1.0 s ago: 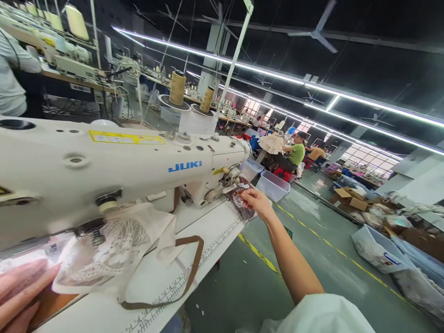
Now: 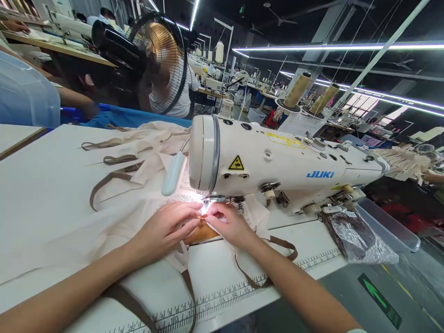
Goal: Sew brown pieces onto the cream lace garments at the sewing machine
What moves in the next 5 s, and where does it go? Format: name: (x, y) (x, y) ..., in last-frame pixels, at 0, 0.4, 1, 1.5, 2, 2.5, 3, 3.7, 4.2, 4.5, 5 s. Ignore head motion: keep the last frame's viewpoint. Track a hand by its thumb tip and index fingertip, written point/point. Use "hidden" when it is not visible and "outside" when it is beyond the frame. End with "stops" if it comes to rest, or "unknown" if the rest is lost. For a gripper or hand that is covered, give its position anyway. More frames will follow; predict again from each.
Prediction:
small brown ribbon piece: (203, 217) (201, 218) (202, 217) (205, 204) (208, 208) (208, 209) hidden hidden hidden hidden hidden
left hand: (196, 221)/(200, 221) (199, 216)/(192, 229) (195, 216)/(201, 215) (193, 225)/(203, 210) (193, 225)/(209, 212) (195, 227)/(210, 211) (195, 228)/(210, 213) (195, 228)/(209, 213) (195, 228)/(207, 214) stops
right hand: (204, 216)/(208, 222) (206, 219)/(207, 223) (210, 215)/(208, 223) (213, 205)/(211, 211) (215, 206)/(215, 216) (215, 209)/(209, 208) (215, 207)/(209, 209) (214, 208)/(208, 209) (218, 211)/(214, 216) (215, 217)/(215, 219) (215, 217)/(212, 214)

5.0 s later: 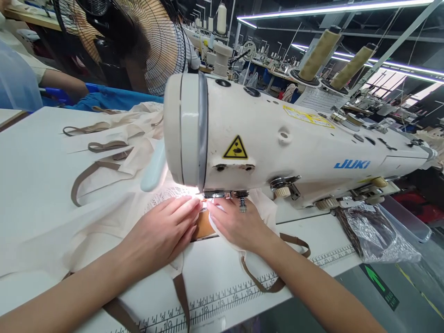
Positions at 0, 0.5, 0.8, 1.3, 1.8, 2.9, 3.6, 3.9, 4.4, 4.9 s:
right hand: (215, 212)/(212, 207) (216, 210)/(212, 205) (217, 211)/(210, 203) (215, 211)/(211, 203) (216, 212)/(208, 204) (216, 208)/(210, 203) (218, 205)/(210, 201) (218, 206)/(210, 202) (212, 195)/(214, 199) (211, 194)/(209, 197)

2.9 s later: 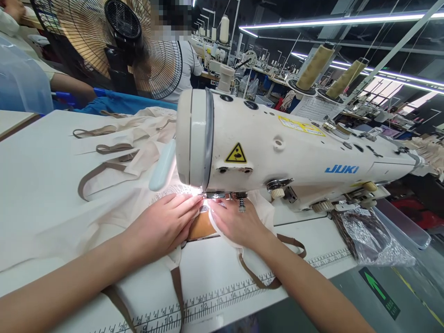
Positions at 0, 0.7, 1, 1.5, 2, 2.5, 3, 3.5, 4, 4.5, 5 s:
right hand: (216, 209)/(210, 204) (218, 206)/(210, 203) (218, 207)/(210, 203) (213, 197)/(214, 201) (211, 196)/(209, 199) (213, 195)/(216, 204) (211, 195)/(215, 202) (212, 194)/(214, 202) (214, 197)/(214, 201) (216, 208)/(214, 205) (215, 208)/(212, 203)

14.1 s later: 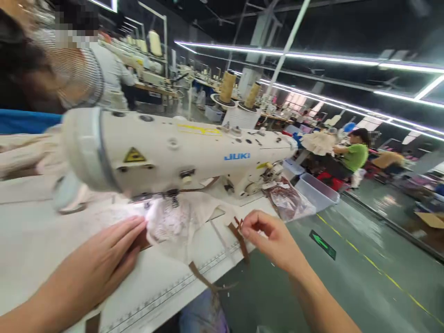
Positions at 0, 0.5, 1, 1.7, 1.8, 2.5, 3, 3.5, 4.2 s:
small brown ribbon piece: (239, 224) (136, 223) (137, 224) (129, 223) (134, 221) (134, 218) (135, 219) (136, 219) (138, 216)
right hand: (238, 224)/(241, 229) (148, 223)/(148, 229) (149, 221)/(149, 227) (143, 222)/(141, 228) (147, 221)/(143, 227) (151, 218)/(152, 226) (150, 217)/(152, 227) (151, 216)/(150, 226) (152, 222)/(146, 223)

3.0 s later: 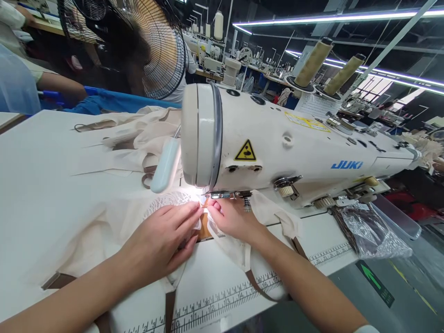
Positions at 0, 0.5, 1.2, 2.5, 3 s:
right hand: (215, 206)/(216, 217) (215, 205)/(214, 215) (215, 211)/(209, 210) (218, 221)/(209, 213) (219, 214)/(211, 208)

